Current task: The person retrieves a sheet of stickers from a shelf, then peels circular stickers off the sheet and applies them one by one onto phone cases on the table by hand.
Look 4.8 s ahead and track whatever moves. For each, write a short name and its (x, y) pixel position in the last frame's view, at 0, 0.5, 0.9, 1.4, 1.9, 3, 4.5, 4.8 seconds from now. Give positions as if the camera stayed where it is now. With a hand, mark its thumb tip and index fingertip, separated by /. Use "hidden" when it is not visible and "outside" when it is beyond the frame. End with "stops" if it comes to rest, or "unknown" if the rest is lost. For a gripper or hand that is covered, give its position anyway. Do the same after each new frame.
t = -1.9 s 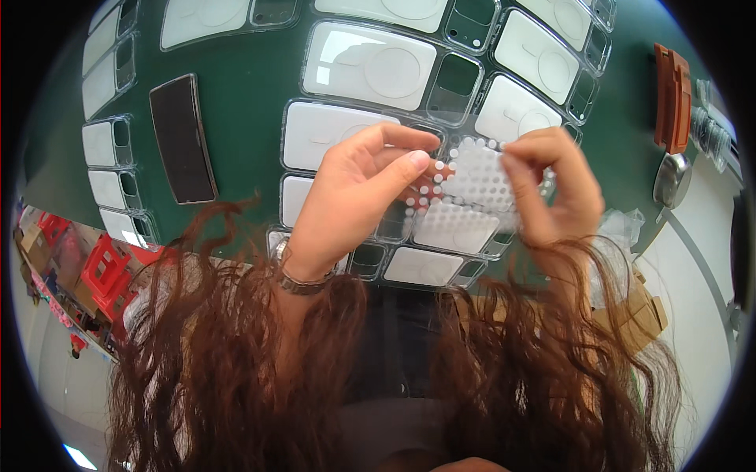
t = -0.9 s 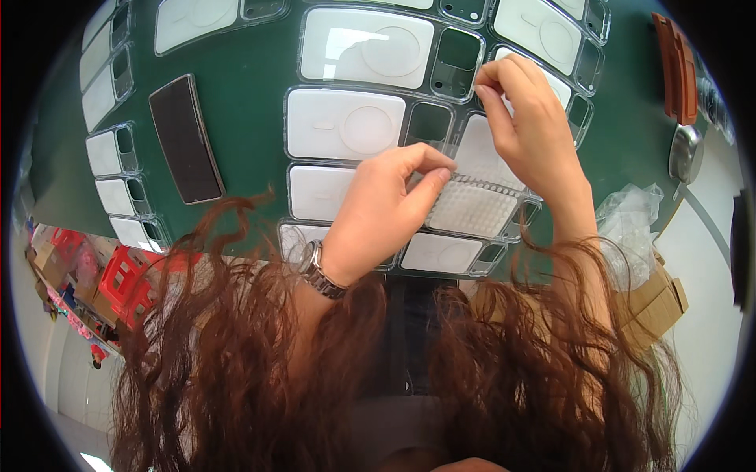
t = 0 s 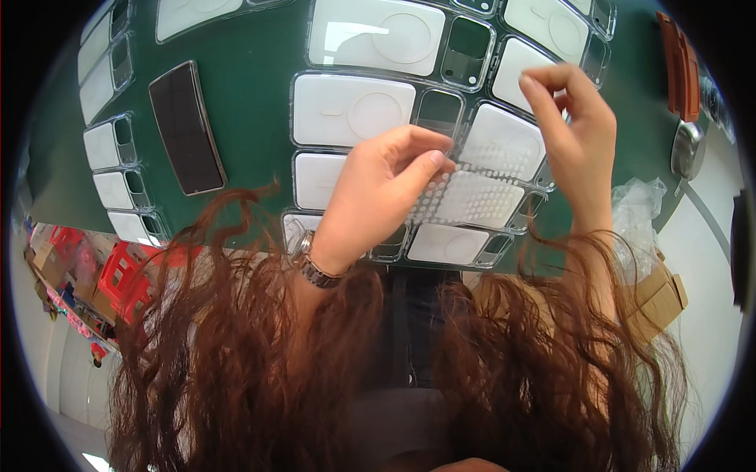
clear sheet of white dot stickers: (475, 183) (456, 202) (449, 234) (447, 245) (443, 243) (394, 296) (391, 282) (382, 298)
small white round sticker: hidden hidden hidden (442, 143) (435, 147) hidden (417, 224) (417, 224)
left hand: (441, 157)/(448, 151) (441, 166)/(450, 138) (436, 197)/(450, 169) (416, 215)/(425, 205) (415, 213)/(423, 204) (382, 262)/(392, 253) (366, 262)/(373, 255) (374, 277)/(379, 268)
right hand: (525, 88)/(527, 88) (469, 177)/(474, 166) (474, 202)/(480, 201) (459, 147)/(457, 143) (458, 147)/(462, 148) (414, 280)/(411, 282) (426, 254)/(427, 249) (401, 280)/(400, 278)

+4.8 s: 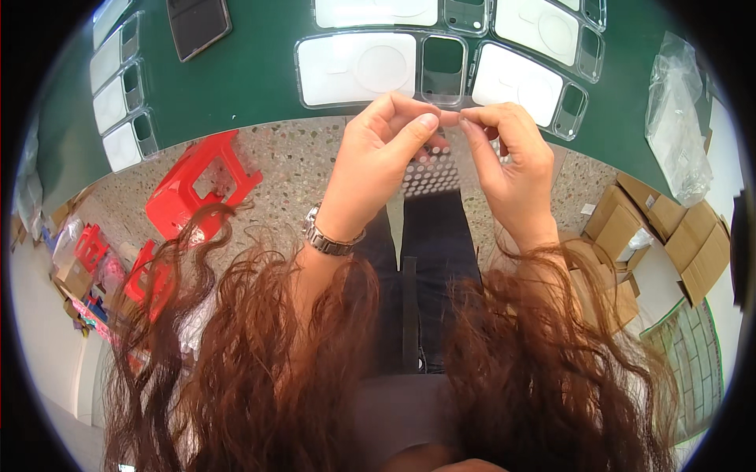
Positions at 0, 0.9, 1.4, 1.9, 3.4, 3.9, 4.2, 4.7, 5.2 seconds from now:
clear sheet of white dot stickers: (446, 159) (428, 168) hidden hidden (335, 107) outside outside hidden hidden
left hand: (431, 116)/(436, 113) (420, 129)/(426, 125) (422, 134)/(422, 131) (422, 136)/(427, 125) (290, 31)/(313, 27) outside outside unknown
right hand: (470, 130)/(469, 121) (453, 138)/(458, 135) (474, 97)/(478, 94) (464, 94)/(465, 87) (388, 50)/(379, 31) outside outside unknown

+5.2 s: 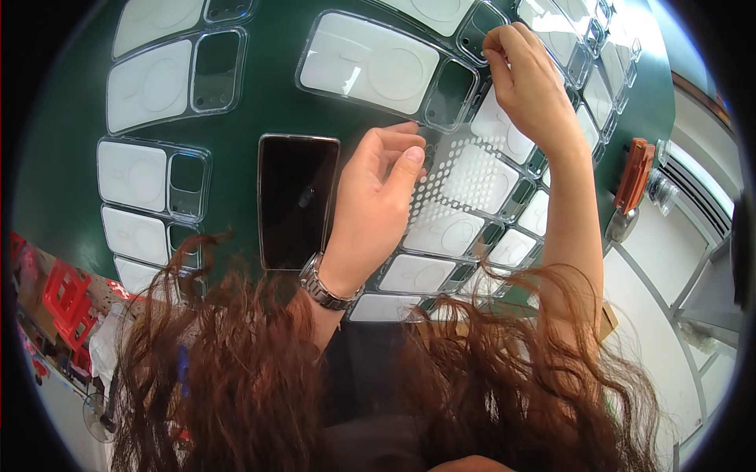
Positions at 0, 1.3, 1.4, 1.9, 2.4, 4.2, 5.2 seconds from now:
small white round sticker: hidden hidden hidden hidden hidden (468, 110) (449, 116)
right hand: (491, 50)/(493, 45) (484, 68)/(483, 56) (489, 70)/(484, 53) (501, 78)/(480, 49) (515, 88)/(507, 42) (477, 115)/(477, 108) (479, 121)/(467, 109)

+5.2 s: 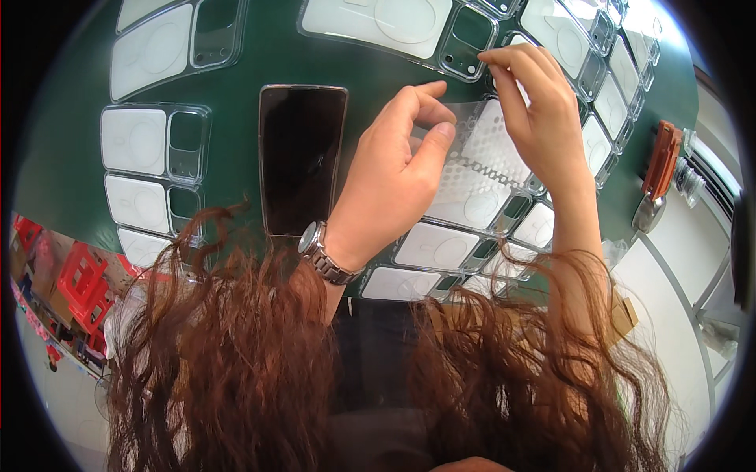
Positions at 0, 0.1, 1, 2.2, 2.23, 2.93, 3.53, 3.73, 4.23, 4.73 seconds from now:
clear sheet of white dot stickers: hidden hidden (337, 197) (163, 114) (164, 115) (169, 96) (180, 91) (181, 92) (180, 111) (188, 110)
left hand: (447, 130)/(443, 122) (443, 131)/(439, 125) (280, 141)/(293, 141) (138, 120)/(143, 125) (137, 120)/(143, 124) (142, 95)/(147, 101) (141, 83)/(151, 83) (143, 84)/(153, 82) (149, 76)/(189, 61) (160, 68)/(198, 63)
right hand: (504, 76)/(490, 63) (508, 89)/(479, 67) (367, 140)/(358, 134) outside outside outside outside outside (194, 87)/(174, 70) (208, 90)/(188, 76)

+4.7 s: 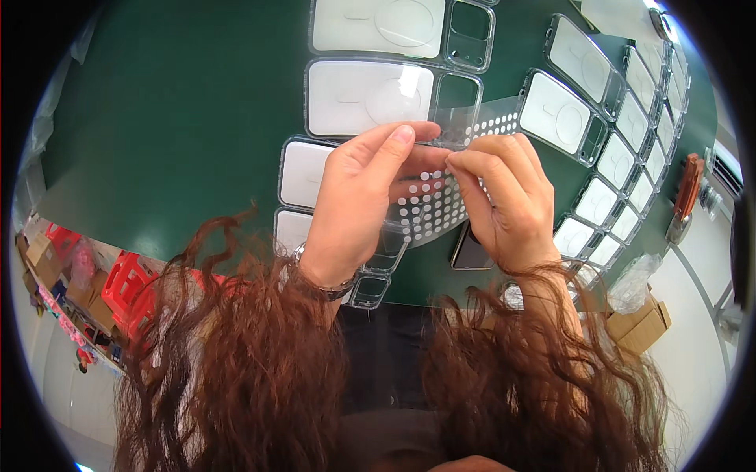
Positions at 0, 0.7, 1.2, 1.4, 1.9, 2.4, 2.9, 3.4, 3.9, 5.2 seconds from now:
clear sheet of white dot stickers: (449, 183) (458, 182) (465, 185) (465, 182) (455, 192) (436, 215) (429, 235) (432, 243) (435, 232) (443, 239)
small white round sticker: hidden (505, 91) (483, 63) (483, 63) (479, 65) (480, 68) (480, 68) hidden hidden hidden
small white round sticker: hidden hidden hidden hidden hidden hidden hidden hidden (470, 180) (455, 147)
left hand: (407, 129)/(432, 131) (413, 134)/(438, 139) (423, 148)/(443, 148) (425, 144)/(445, 147) (414, 151)/(438, 151) (389, 163)/(423, 164) (396, 185)/(420, 192) (427, 209)/(414, 206) (422, 198)/(412, 196) (431, 214)/(424, 210)
right hand: (461, 168)/(462, 158) (508, 114)/(510, 99) (490, 64)/(493, 57) (488, 63)/(494, 58) (514, 100)/(483, 68) (463, 188)/(462, 171) (456, 203)/(454, 190) (456, 211)/(460, 204) (482, 179)/(486, 178) (473, 155)/(469, 144)

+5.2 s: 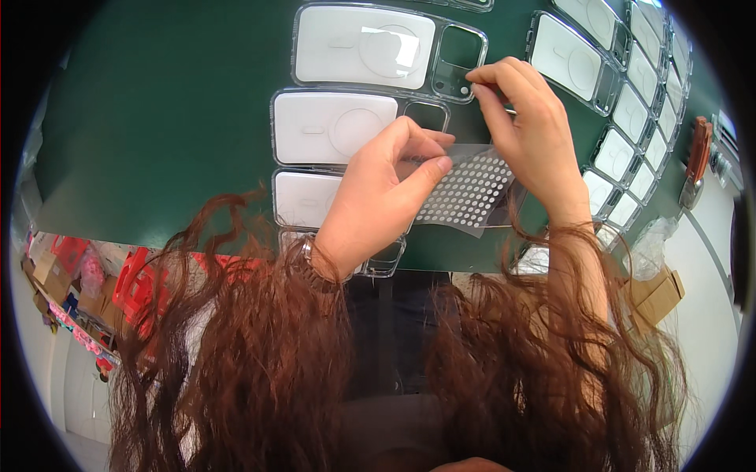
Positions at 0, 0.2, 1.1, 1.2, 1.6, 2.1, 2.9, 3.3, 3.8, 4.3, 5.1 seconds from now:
clear sheet of white dot stickers: (461, 189) (457, 193) (412, 260) (412, 265) (397, 271) (394, 251) (415, 261) (424, 309) (399, 282) (395, 283) (388, 298)
small white round sticker: hidden hidden hidden hidden hidden hidden hidden (442, 191) (420, 179) (410, 189) (410, 189)
left hand: (446, 162)/(437, 159) (445, 168)/(437, 164) (399, 245)/(389, 246) (394, 249)/(383, 250) (377, 257)/(368, 257) (361, 224)/(372, 220) (386, 234)/(401, 223) (408, 290)/(417, 284) (372, 274)/(379, 271) (368, 273)/(377, 270) (363, 275)/(377, 262)
right hand: (484, 98)/(479, 85) (482, 109)/(473, 93) (477, 105)/(470, 96) (479, 101)/(472, 89) (469, 95)/(462, 77) (494, 106)/(494, 92) (432, 252)/(426, 256) (455, 167)/(458, 159) (434, 155)/(436, 145) (443, 167)/(432, 157) (412, 279)/(405, 280)

